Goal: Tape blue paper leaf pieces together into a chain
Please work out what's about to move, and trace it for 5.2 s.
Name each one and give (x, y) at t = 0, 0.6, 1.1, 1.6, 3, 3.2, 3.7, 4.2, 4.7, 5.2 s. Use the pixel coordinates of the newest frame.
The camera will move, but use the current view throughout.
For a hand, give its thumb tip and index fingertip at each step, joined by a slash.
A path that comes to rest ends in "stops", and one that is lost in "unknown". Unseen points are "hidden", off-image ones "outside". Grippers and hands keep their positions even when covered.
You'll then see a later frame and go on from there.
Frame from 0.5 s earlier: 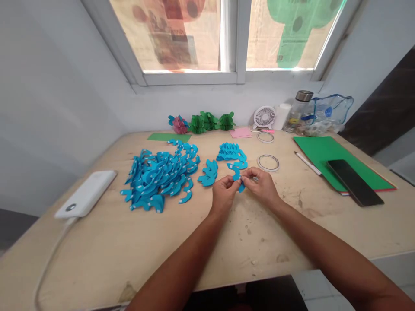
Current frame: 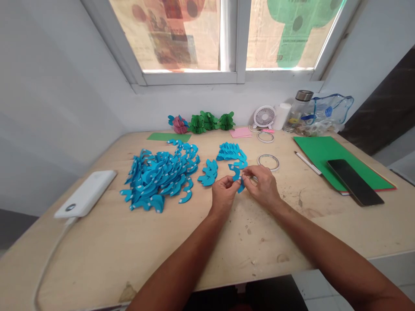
blue paper leaf chain: (239, 179) (242, 179) (244, 176) (245, 176) (241, 174) (241, 174) (247, 174) (259, 178) (259, 178) (242, 171)
left hand: (241, 180)/(239, 186) (245, 181)/(244, 184) (246, 184)/(245, 185) (246, 184)/(246, 185) (241, 181)/(241, 182) (241, 181)/(241, 181) (245, 183)/(246, 186) (251, 187)/(254, 191) (252, 187)/(254, 191) (241, 178)/(241, 179)
right hand: (246, 177)/(243, 175) (245, 178)/(245, 180) (246, 176)/(247, 179) (245, 175)/(248, 179) (254, 171)/(251, 170) (255, 171)/(252, 171) (255, 171)/(253, 172) (253, 173)/(253, 173) (255, 171)/(255, 173) (259, 165)/(257, 166)

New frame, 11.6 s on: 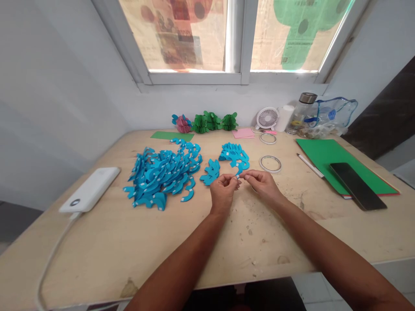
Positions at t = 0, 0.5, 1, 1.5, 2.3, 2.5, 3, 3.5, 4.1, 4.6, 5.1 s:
blue paper leaf chain: (241, 170) (246, 171) (242, 172) (234, 178) (237, 183) (240, 186) stops
left hand: (237, 178)/(237, 179) (243, 180)/(243, 181) (239, 175)/(235, 171) (236, 178)/(233, 170) (241, 177)/(236, 177) (243, 179)/(239, 179) (244, 180)/(240, 180) (243, 180)/(240, 181) (244, 180)/(240, 180) (245, 180)/(241, 177) (244, 179)/(239, 175)
right hand: (245, 177)/(238, 177) (243, 179)/(247, 181) (244, 183)/(250, 186) (240, 188)/(248, 191) (254, 171)/(253, 176) (264, 168)/(261, 169) (257, 173)/(253, 174) (255, 174)/(250, 175) (256, 173)/(255, 175) (258, 174)/(256, 174) (259, 172)/(256, 172)

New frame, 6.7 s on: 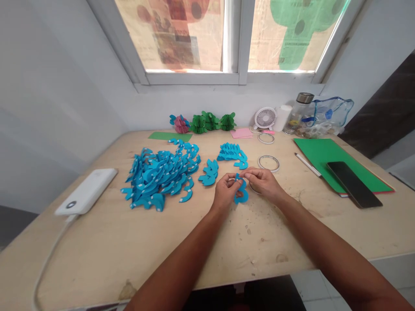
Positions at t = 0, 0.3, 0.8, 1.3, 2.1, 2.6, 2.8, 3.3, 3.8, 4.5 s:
blue paper leaf chain: (241, 190) (242, 191) (244, 189) (244, 188) (243, 188) (241, 190) (241, 190) (244, 192) (247, 190) (249, 187)
left hand: (246, 180)/(240, 179) (240, 178)/(239, 180) (239, 178)/(239, 178) (238, 177)/(238, 177) (238, 177)/(238, 177) (236, 177)/(236, 178) (237, 178)/(237, 178) (241, 180)/(242, 182) (236, 175)/(243, 180) (252, 189)/(248, 176)
right hand: (245, 175)/(239, 179) (245, 175)/(240, 178) (244, 175)/(238, 176) (244, 174)/(238, 174) (243, 174)/(237, 174) (243, 177)/(235, 176) (244, 177)/(236, 176) (244, 176)/(241, 178) (245, 175)/(246, 178) (248, 173)/(248, 177)

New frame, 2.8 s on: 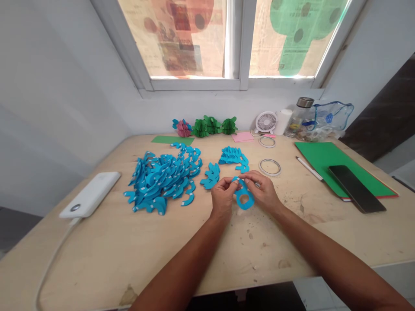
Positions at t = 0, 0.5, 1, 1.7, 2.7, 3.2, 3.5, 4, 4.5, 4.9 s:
blue paper leaf chain: (243, 194) (246, 196) (249, 193) (251, 190) (238, 183) (238, 183) (237, 185) (239, 190) (256, 201) (254, 199)
small thread snips: hidden hidden hidden hidden (258, 180) (273, 164) (269, 175) (267, 170) (264, 173) (271, 164)
thin white tape roll: (261, 187) (261, 187) (261, 187) (261, 187) (261, 187) (261, 187) (261, 187) (260, 179) (256, 184) (255, 181)
left hand: (239, 181)/(238, 182) (243, 184)/(244, 185) (238, 178)/(244, 184) (254, 193)/(250, 179) (241, 186)/(238, 179) (240, 187)/(240, 179) (240, 190)/(239, 183) (242, 194)/(247, 191) (244, 200)/(259, 200) (244, 197)/(258, 197)
right hand: (246, 181)/(238, 179) (246, 180)/(242, 182) (247, 179)/(247, 182) (249, 176)/(250, 181) (257, 186)/(258, 177) (273, 170)/(267, 168) (268, 182)/(269, 181) (265, 178)/(268, 180) (262, 179)/(265, 182) (263, 169)/(265, 174)

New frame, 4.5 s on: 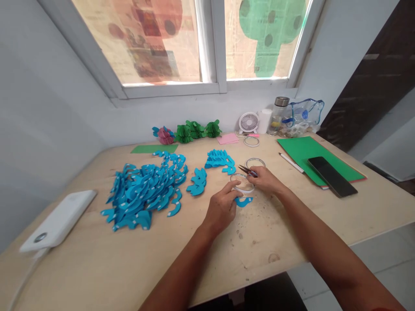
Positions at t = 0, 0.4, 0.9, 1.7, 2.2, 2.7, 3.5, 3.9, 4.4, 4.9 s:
blue paper leaf chain: (243, 200) (240, 199) (232, 195) (230, 195) (222, 191) (225, 192) (226, 193) (224, 193) (226, 194) (227, 195)
small thread snips: (250, 172) (254, 163) (269, 154) (259, 159) (254, 165) (250, 173) (249, 171) (249, 170) (250, 173) (246, 169)
thin white tape roll: (242, 184) (240, 181) (243, 185) (244, 203) (238, 198) stops
left hand: (231, 201)/(246, 199) (230, 198)/(244, 196) (233, 195)/(239, 195) (237, 193)/(240, 184) (228, 188)/(233, 180) (231, 188)/(232, 178) (232, 189)/(233, 179) (229, 188)/(230, 176) (232, 190)/(233, 179) (233, 190)/(234, 180)
right hand: (248, 178)/(252, 181) (247, 169)/(250, 173) (256, 159)/(259, 162) (250, 162)/(249, 166) (254, 156)/(246, 170) (247, 163)/(243, 180) stops

